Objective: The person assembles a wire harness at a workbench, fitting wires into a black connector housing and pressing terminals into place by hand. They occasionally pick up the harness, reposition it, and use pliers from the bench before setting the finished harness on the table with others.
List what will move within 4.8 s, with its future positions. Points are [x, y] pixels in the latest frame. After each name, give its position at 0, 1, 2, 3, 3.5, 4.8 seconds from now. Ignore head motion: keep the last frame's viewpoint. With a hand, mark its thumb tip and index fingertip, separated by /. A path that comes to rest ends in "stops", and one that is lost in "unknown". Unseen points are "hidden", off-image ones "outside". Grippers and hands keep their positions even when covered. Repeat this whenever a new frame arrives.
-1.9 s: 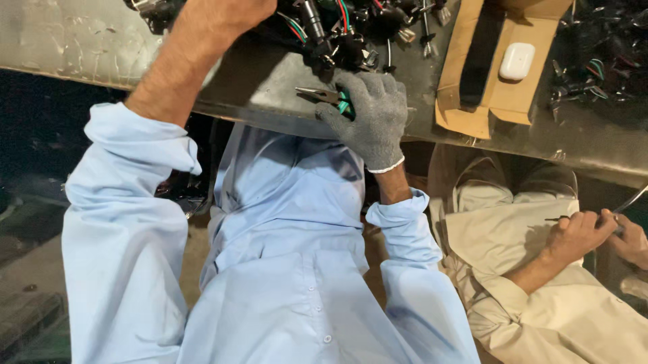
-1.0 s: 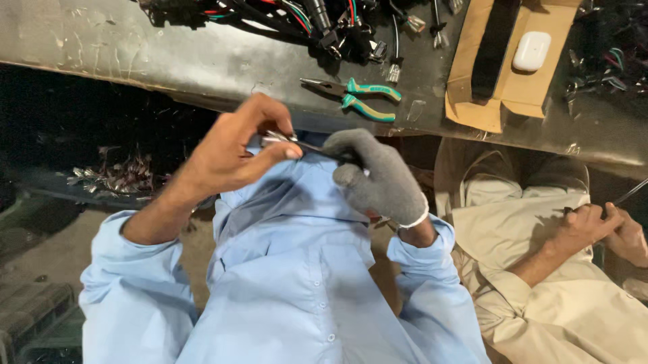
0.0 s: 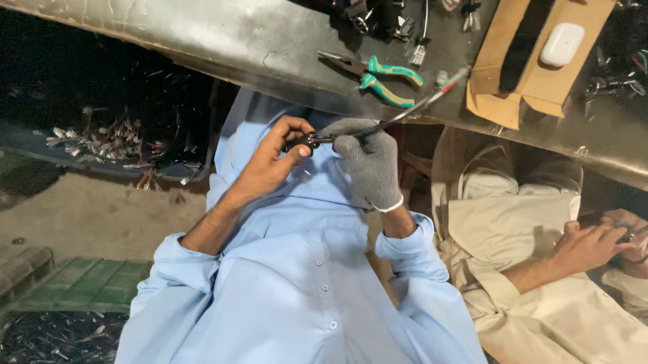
green and yellow needle-nose pliers: [370, 75] [370, 75] [320, 137] [322, 149] [316, 143] [326, 138]
black wire harness with connector housing: [377, 127] [379, 99] [368, 109] [360, 94] [357, 87] [357, 87]
left hand: [311, 151]/[312, 134] [317, 148]/[325, 130] [306, 154]/[299, 133] [307, 146]/[294, 119] [304, 138]/[293, 110] [299, 138]/[292, 118]
right hand: [339, 141]/[332, 133] [328, 142]/[333, 131] [312, 143]/[311, 129] [308, 159]/[320, 148] [303, 153]/[311, 136] [306, 145]/[315, 125]

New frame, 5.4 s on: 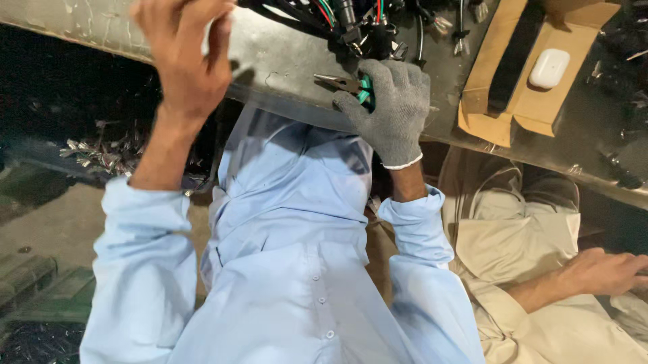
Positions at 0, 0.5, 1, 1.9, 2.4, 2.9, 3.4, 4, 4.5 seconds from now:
green and yellow needle-nose pliers: [359, 89] [363, 89] [363, 89] [363, 89] [363, 89] [363, 89] [363, 89] [363, 89] [360, 158]
black wire harness with connector housing: hidden [396, 4] [387, 88] [315, 148] [302, 142] [381, 138] [390, 139] [378, 121] [357, 102]
left hand: [238, 1]/outside [343, 5]/outside [337, 170]/[344, 128] [296, 156]/[277, 135] [258, 120]/[236, 109] [313, 167]/[309, 149] [313, 169]/[319, 151] [319, 167]/[322, 150] [307, 155]/[293, 125]
right hand: [337, 98]/[363, 68] [377, 88]/[435, 62] [405, 100]/[370, 97] [332, 165]/[329, 147] [315, 161]/[313, 143] [339, 154]/[332, 145] [316, 172]/[325, 156] [325, 157]/[327, 150] [340, 140]/[360, 132]

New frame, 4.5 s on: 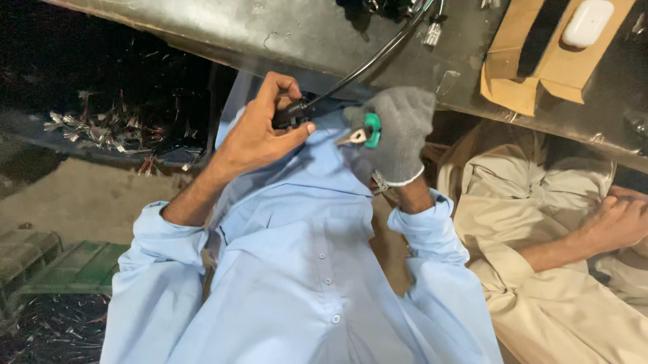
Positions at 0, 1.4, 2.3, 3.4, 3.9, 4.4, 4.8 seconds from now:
green and yellow needle-nose pliers: [370, 131] [323, 136] [330, 132] [360, 55] stops
black wire harness with connector housing: [364, 67] [366, 79] [375, 75] hidden hidden hidden hidden
left hand: [310, 128]/[294, 94] [309, 127]/[300, 102] [306, 123]/[302, 113] outside unknown
right hand: [346, 111]/[368, 101] [308, 145]/[320, 139] [313, 134]/[322, 118] [502, 28]/outside [522, 8]/outside [494, 67]/[570, 37] [350, 133]/[350, 119]

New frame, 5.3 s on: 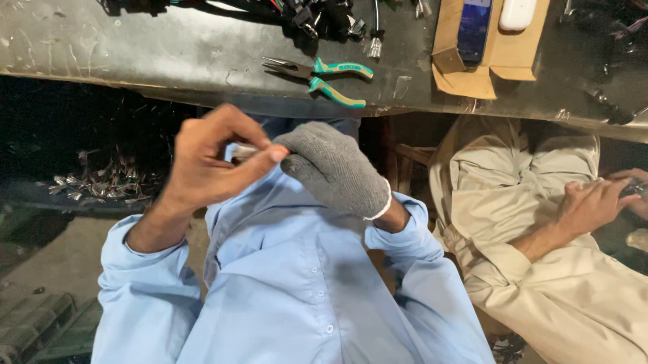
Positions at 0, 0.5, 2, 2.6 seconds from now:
black wire harness with connector housing: [281, 155] [328, 94] [352, 96] [348, 88]
left hand: [266, 144]/[246, 133] [296, 167]/[288, 148] [295, 158]/[296, 145] [295, 155]/[296, 141]
right hand: [289, 164]/[286, 140] [302, 145]/[298, 137] [295, 162]/[303, 146] [306, 146]/[307, 140]

